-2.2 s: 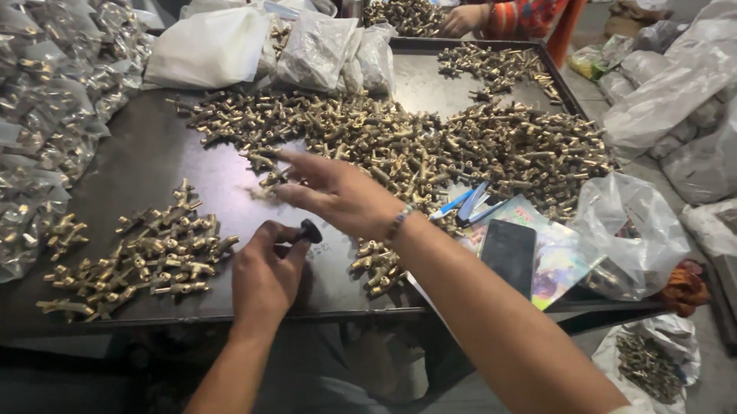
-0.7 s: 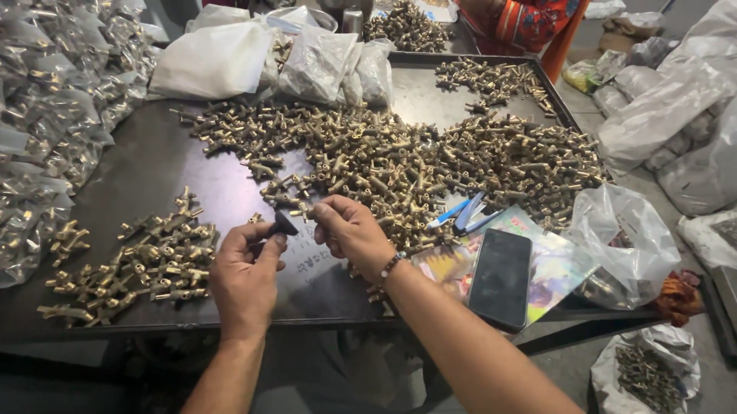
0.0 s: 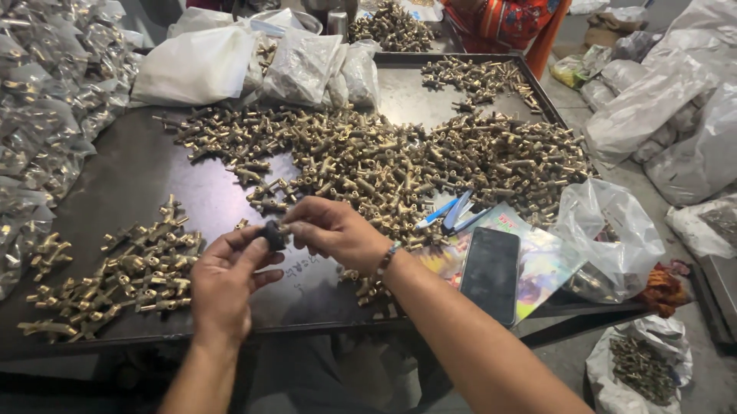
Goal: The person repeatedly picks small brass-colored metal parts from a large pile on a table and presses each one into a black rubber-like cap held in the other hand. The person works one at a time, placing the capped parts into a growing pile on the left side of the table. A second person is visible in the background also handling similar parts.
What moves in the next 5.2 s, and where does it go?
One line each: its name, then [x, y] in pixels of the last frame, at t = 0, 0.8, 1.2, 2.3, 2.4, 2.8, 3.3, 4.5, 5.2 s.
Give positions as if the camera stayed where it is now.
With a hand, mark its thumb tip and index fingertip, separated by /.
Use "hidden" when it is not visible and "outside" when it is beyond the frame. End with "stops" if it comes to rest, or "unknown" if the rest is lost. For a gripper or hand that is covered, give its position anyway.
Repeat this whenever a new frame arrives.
black round knob cap: [273, 236] [262, 229] [279, 241] [284, 242] [287, 243] [292, 238] [282, 241] [282, 239] [299, 249]
small brass valve: [290, 230] [271, 193] hidden hidden hidden hidden hidden hidden hidden
small brass valve: hidden hidden [269, 193] [300, 238] [302, 238] [327, 224] hidden hidden hidden
small brass valve: hidden hidden hidden hidden hidden hidden [261, 191] [316, 231] [317, 243]
left hand: [261, 242]/[261, 232] [262, 241]/[254, 243] [278, 251]/[269, 251] [272, 247]/[272, 236] [272, 247]/[277, 240] [284, 247]/[278, 237] [277, 254]/[268, 247] [274, 248]/[271, 241] [285, 255]/[288, 245]
right hand: [293, 224]/[284, 224] [272, 186]/[282, 202] [256, 201]/[262, 183] [302, 235]/[294, 230] [301, 239]/[295, 232] [324, 209]/[327, 229] [271, 200]/[257, 192] [330, 227]/[314, 221] [320, 250]/[318, 240]

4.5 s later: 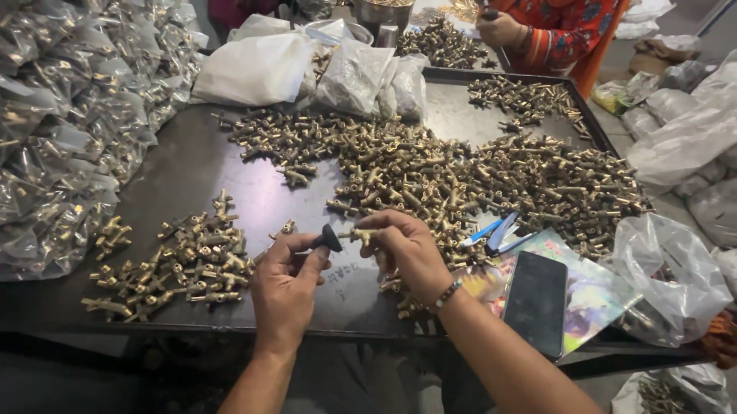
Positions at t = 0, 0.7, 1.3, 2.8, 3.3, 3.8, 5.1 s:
black round knob cap: [329, 239] [344, 251] [333, 241] [336, 240] [333, 239] [337, 246] [346, 241]
small brass valve: hidden hidden [408, 206] [354, 235] [349, 233] [287, 213] [266, 225]
left hand: [322, 247]/[319, 240] [330, 255]/[332, 245] [335, 255]/[331, 245] [329, 250]/[327, 238] [327, 250]/[328, 240] [333, 256]/[323, 248] [339, 251]/[334, 239]
right hand: [376, 232]/[360, 224] [366, 253]/[364, 243] [388, 203]/[384, 207] [361, 233]/[355, 226] [350, 229]/[350, 229] [360, 189]/[357, 169] [381, 229]/[370, 230]

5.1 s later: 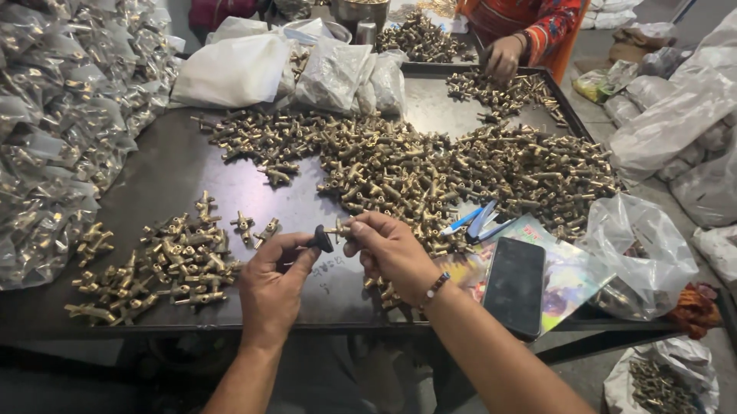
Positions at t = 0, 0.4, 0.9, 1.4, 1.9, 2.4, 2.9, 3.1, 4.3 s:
black round knob cap: [321, 239] [323, 242] [325, 248] [325, 257] [319, 269] [299, 283] [277, 280] [271, 276] [275, 230]
small brass valve: [343, 231] [345, 238] [347, 244] [347, 249] [337, 265] [321, 273] [295, 272] [289, 266] [292, 228]
left hand: [315, 250]/[310, 238] [316, 253]/[311, 240] [311, 255]/[316, 242] [312, 260]/[313, 258] [309, 282]/[301, 271] [283, 287]/[285, 284] [266, 293]/[254, 276] [259, 286]/[258, 278] [266, 240]/[261, 228]
right hand: [355, 227]/[346, 228] [358, 228]/[349, 237] [348, 252]/[343, 242] [348, 249]/[344, 250] [343, 257]/[339, 262] [325, 273]/[319, 268] [298, 268]/[295, 268] [295, 263]/[291, 264] [294, 224]/[289, 222]

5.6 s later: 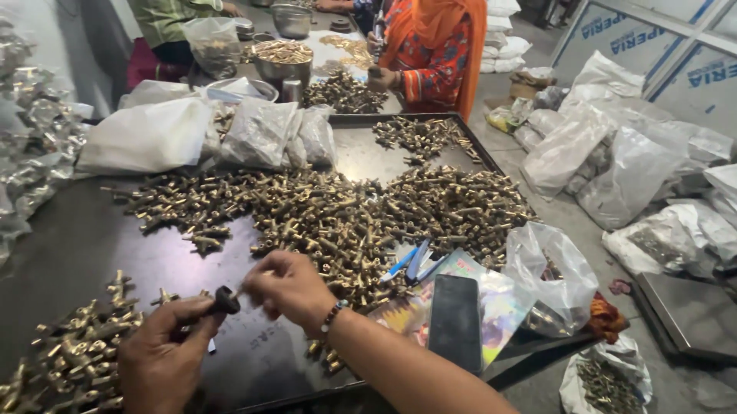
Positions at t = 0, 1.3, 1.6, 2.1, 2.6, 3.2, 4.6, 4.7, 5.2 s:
black round knob cap: [226, 301] [253, 313] [250, 313] [261, 309] [252, 308] [244, 314] [215, 301] stops
left hand: [215, 314]/[205, 302] [242, 328]/[239, 313] [241, 329]/[237, 313] [248, 325]/[242, 306] [242, 317]/[238, 300] [233, 328]/[229, 312] [209, 318]/[198, 306] stops
right hand: [250, 274]/[252, 280] [394, 238]/[382, 166] unknown

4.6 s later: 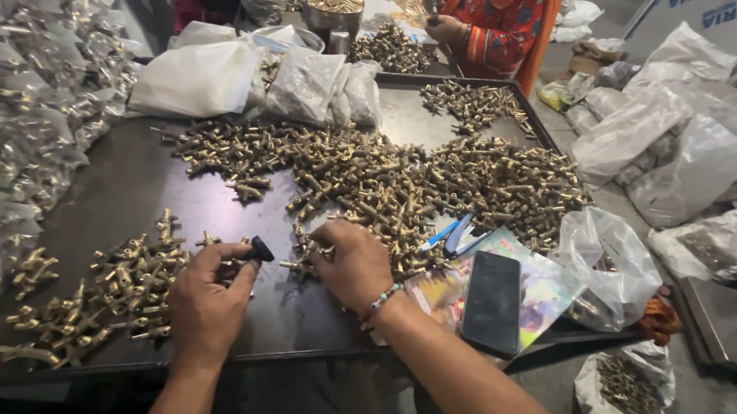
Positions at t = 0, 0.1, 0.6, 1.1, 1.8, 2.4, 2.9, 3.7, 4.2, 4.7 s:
black round knob cap: [260, 250] [260, 251] [262, 252] [285, 266] [285, 274] [271, 254] [256, 245] [295, 259] [302, 257] [297, 264]
small brass valve: [299, 266] [297, 267] [293, 265] [312, 259] [302, 266] [310, 244] [320, 209] [200, 208] stops
left hand: [253, 265]/[243, 252] [253, 265]/[243, 252] [256, 265]/[246, 251] [275, 275]/[273, 262] [266, 276]/[274, 266] [265, 269]/[257, 256] [258, 256]/[245, 248] [292, 266]/[284, 256] [296, 264]/[288, 254] [291, 271]/[282, 260]
right hand: [312, 251]/[316, 236] [302, 263]/[311, 250] [292, 279]/[303, 269] [312, 269]/[315, 256] [303, 276]/[300, 265] [312, 236]/[311, 242] [322, 205]/[317, 197] [644, 255]/[663, 265] [548, 251]/[568, 246] [462, 208]/[481, 175]

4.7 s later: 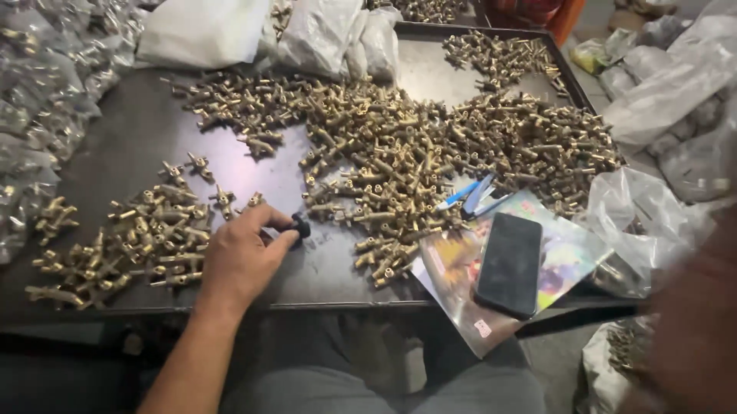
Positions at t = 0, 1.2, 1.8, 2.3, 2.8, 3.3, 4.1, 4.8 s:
black round knob cap: [299, 227] [264, 204] [290, 203] [311, 213] [306, 199] [294, 229] [316, 258] [309, 225]
small brass valve: hidden [299, 202] [310, 200] [327, 195] [333, 186] [342, 178] [343, 183] [335, 204]
left hand: [293, 233]/[284, 222] [265, 217]/[251, 207] [280, 224]/[275, 216] [310, 242]/[306, 213] [320, 242]/[319, 212] [307, 240]/[295, 215] [310, 267]/[318, 249] [299, 240]/[299, 216]
right hand: [471, 170]/[494, 135] [295, 217]/[298, 206] [312, 200]/[307, 190] [323, 191]/[320, 190] [344, 181]/[334, 189] [352, 182]/[345, 180] [355, 186]/[349, 186] [347, 203]/[339, 199]

